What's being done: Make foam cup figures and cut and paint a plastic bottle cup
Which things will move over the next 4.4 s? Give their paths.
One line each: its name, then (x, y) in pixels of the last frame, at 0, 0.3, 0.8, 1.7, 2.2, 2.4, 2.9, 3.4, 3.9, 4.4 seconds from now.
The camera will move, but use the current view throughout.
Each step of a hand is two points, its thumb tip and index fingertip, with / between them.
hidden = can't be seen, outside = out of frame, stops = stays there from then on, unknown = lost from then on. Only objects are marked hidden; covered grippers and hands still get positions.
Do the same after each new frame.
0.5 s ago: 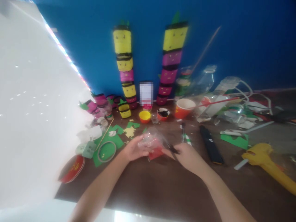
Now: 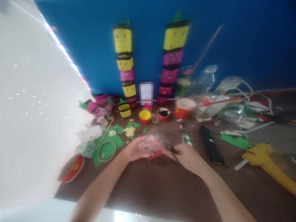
clear plastic bottle cup: (150, 144) (148, 141) (133, 125) (129, 122) (132, 126) (132, 125) (143, 134) (118, 136) (140, 132) (147, 130)
black-handled scissors: (171, 148) (170, 147) (176, 142) (171, 144) (180, 139) (188, 139) (175, 146) (180, 150) (179, 157) (164, 146)
green and white marker: (187, 139) (187, 139) (187, 139) (187, 139) (187, 139) (187, 139) (187, 139) (187, 139) (187, 139) (191, 147)
left hand: (146, 137)/(154, 140) (143, 133)/(154, 139) (126, 124)/(136, 123) (135, 128)/(126, 123) (138, 131)/(125, 123) (134, 130)/(130, 125) (135, 134)/(141, 132) (110, 132)/(122, 130) (136, 131)/(142, 130) (142, 128)/(150, 129)
right hand: (162, 152)/(177, 160) (162, 150)/(176, 159) (166, 143)/(176, 154) (163, 147)/(173, 155) (168, 142)/(175, 144) (174, 139)/(179, 136) (179, 151)/(176, 149) (173, 152)/(184, 151) (177, 162)/(187, 167) (188, 156)/(186, 150)

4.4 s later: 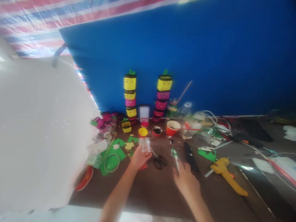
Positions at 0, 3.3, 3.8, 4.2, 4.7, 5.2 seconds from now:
yellow hot glue gun: (225, 171) (222, 164) (218, 165) stops
long red paintbrush: (191, 129) (191, 129) (191, 129) (191, 129) (193, 128) (186, 119)
green and white marker: (176, 160) (176, 149) stops
right hand: (174, 167)/(173, 162) (221, 169)/(221, 167) unknown

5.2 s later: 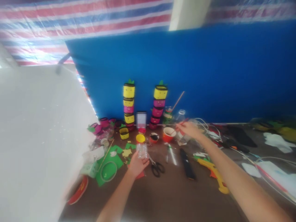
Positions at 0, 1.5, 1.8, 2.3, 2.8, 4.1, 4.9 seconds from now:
long red paintbrush: (181, 126) (186, 130) (179, 124) (177, 126) (175, 126) (183, 122) (184, 120)
right hand: (176, 124)/(177, 129) (181, 131)/(179, 134) (174, 123)/(175, 131) (172, 123)/(174, 130) (173, 125)/(173, 130) (180, 122)/(178, 126) (180, 120)/(181, 127)

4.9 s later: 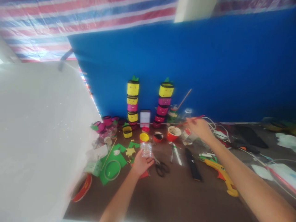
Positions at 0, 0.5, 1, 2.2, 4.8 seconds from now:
long red paintbrush: (191, 119) (183, 125) stops
right hand: (186, 119)/(188, 126) (180, 123)/(182, 130) (179, 121)/(182, 128) (179, 122)/(181, 127) (177, 124)/(180, 130)

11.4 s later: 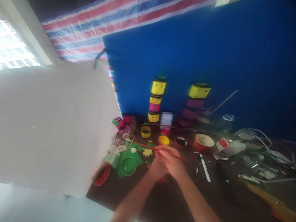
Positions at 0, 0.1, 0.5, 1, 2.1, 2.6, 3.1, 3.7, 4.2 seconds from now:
clear plastic bottle cup: hidden (163, 153) (163, 154) (157, 152) (157, 152) (155, 150) (159, 153) (166, 155) (166, 155)
long red paintbrush: (153, 148) (160, 150) (188, 159) (209, 181) (216, 194) (218, 195) (249, 202) (233, 174) (226, 171)
right hand: (158, 149)/(153, 149) (169, 152)/(165, 150) (197, 157)/(193, 159) (221, 184)/(218, 185) (219, 197)/(215, 193) (220, 198)/(215, 195) (250, 199)/(240, 191) (221, 168)/(220, 166) (217, 164)/(214, 161)

